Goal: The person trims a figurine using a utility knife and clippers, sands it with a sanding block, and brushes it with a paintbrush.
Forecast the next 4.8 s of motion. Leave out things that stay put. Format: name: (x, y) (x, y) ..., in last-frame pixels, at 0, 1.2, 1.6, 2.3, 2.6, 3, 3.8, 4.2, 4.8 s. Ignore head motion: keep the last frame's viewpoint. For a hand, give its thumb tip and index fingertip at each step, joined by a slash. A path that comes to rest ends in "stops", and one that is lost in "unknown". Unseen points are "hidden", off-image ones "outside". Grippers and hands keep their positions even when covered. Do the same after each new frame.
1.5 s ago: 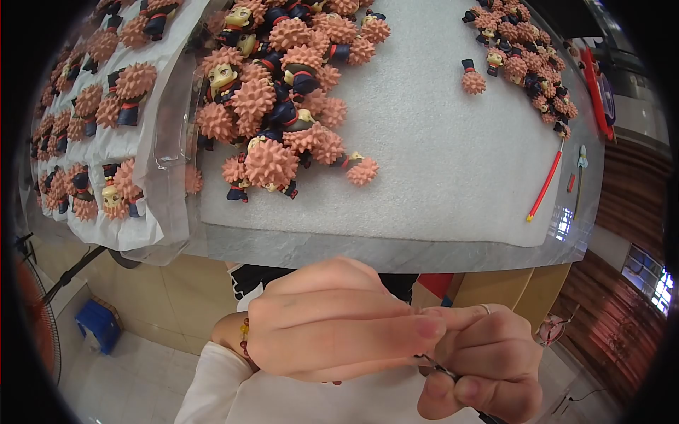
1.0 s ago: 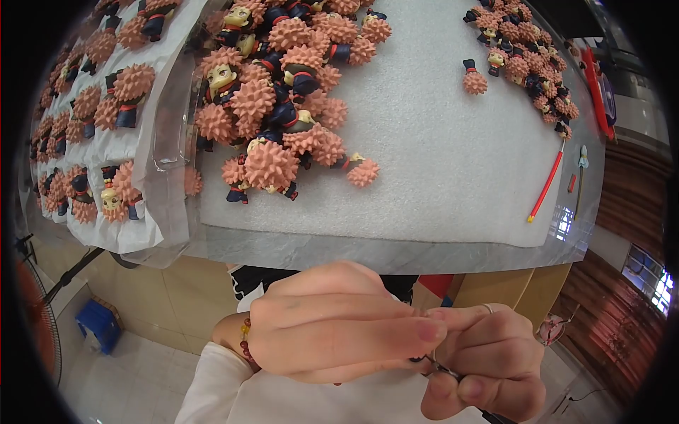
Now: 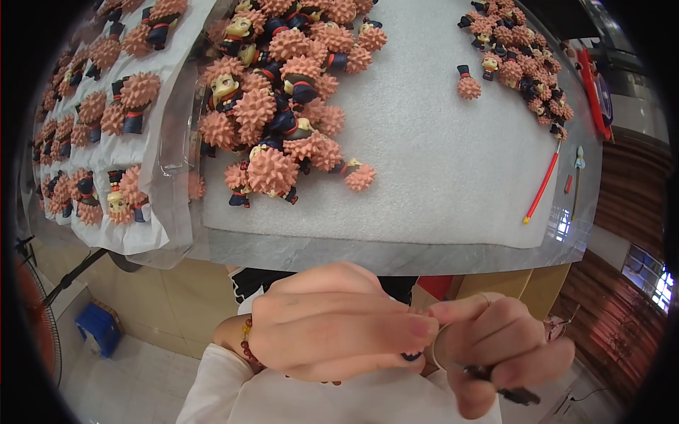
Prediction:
black utility knife: (499, 385) (522, 354) (517, 352) (511, 355) (511, 355) (510, 358) (512, 348) (510, 358) (507, 359)
left hand: (406, 359)/(418, 330) (409, 359)/(413, 321) (414, 349)/(422, 313) (410, 350)/(424, 316) (411, 350)/(425, 316) (409, 350)/(424, 316) (410, 359)/(416, 314) stops
right hand: (461, 394)/(510, 364) (475, 367)/(471, 364) (458, 360)/(462, 358) (451, 358)/(459, 357) (450, 360)/(461, 356) (448, 358)/(458, 356) (496, 378)/(487, 354) (457, 382)/(462, 361) (449, 370)/(460, 358)

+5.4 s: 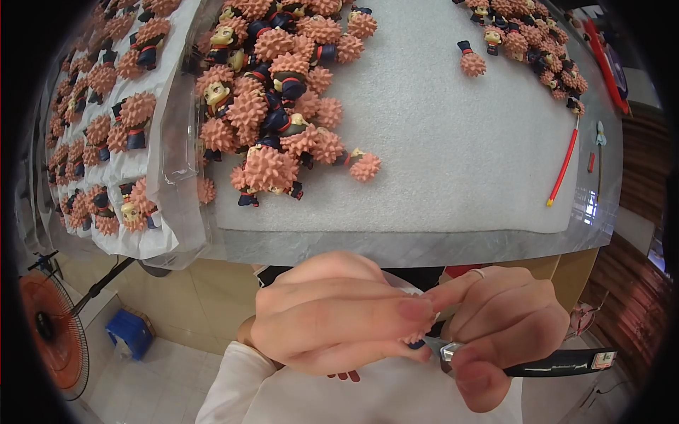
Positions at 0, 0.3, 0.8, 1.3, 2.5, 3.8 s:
right hand: (456, 360)/(471, 354) (453, 364)/(470, 353) (460, 372)/(473, 356) (451, 377)/(469, 358) (453, 380)/(472, 355) (454, 373)/(470, 356)

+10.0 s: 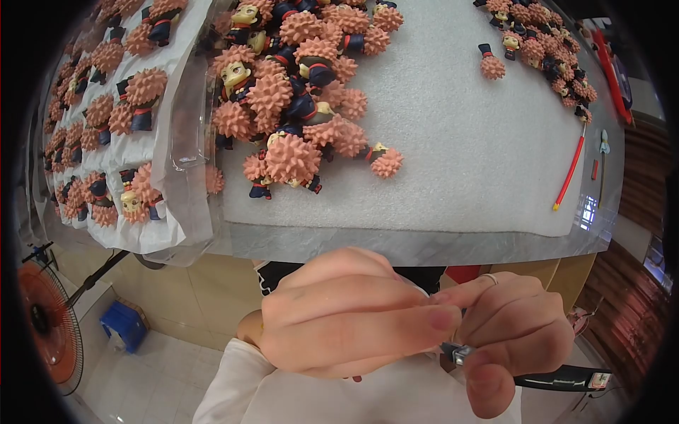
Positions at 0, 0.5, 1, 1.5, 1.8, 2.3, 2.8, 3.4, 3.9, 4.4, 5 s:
black utility knife: (527, 374) (528, 372) (529, 371) (527, 373) (525, 376) (525, 374) (527, 372) (526, 373) (532, 360) (529, 361) (525, 368)
left hand: (428, 333)/(445, 315) (427, 332)/(443, 312) (427, 331)/(443, 310) (428, 330)/(442, 315) (425, 333)/(441, 316) (425, 332)/(443, 314) (426, 334)/(441, 313) (427, 338)/(439, 313) (425, 354)/(431, 311) (424, 350)/(411, 318) (427, 350)/(429, 319)
right hand: (470, 374)/(487, 355) (472, 370)/(488, 353) (470, 368)/(488, 353) (469, 374)/(486, 357) (465, 372)/(484, 356) (468, 367)/(485, 354) (469, 366)/(487, 352) (474, 371)/(490, 355) (490, 376)/(496, 354) (480, 368)/(488, 347) (470, 372)/(486, 352)

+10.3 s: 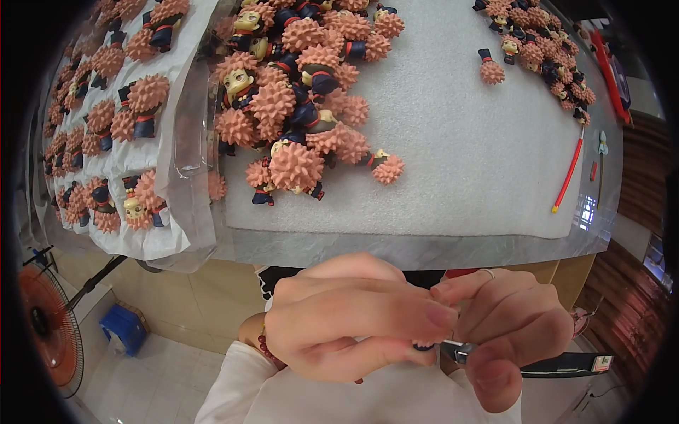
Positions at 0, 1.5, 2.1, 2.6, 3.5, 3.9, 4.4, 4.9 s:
black utility knife: (529, 364) (525, 369) (524, 366) (527, 366) (520, 374) stops
right hand: (479, 374)/(491, 356) (475, 375)/(486, 358) (473, 371)/(486, 355) (476, 371)/(488, 354) (468, 376)/(482, 359) (467, 375)/(481, 358) (464, 377)/(481, 358) (471, 373)/(485, 357)

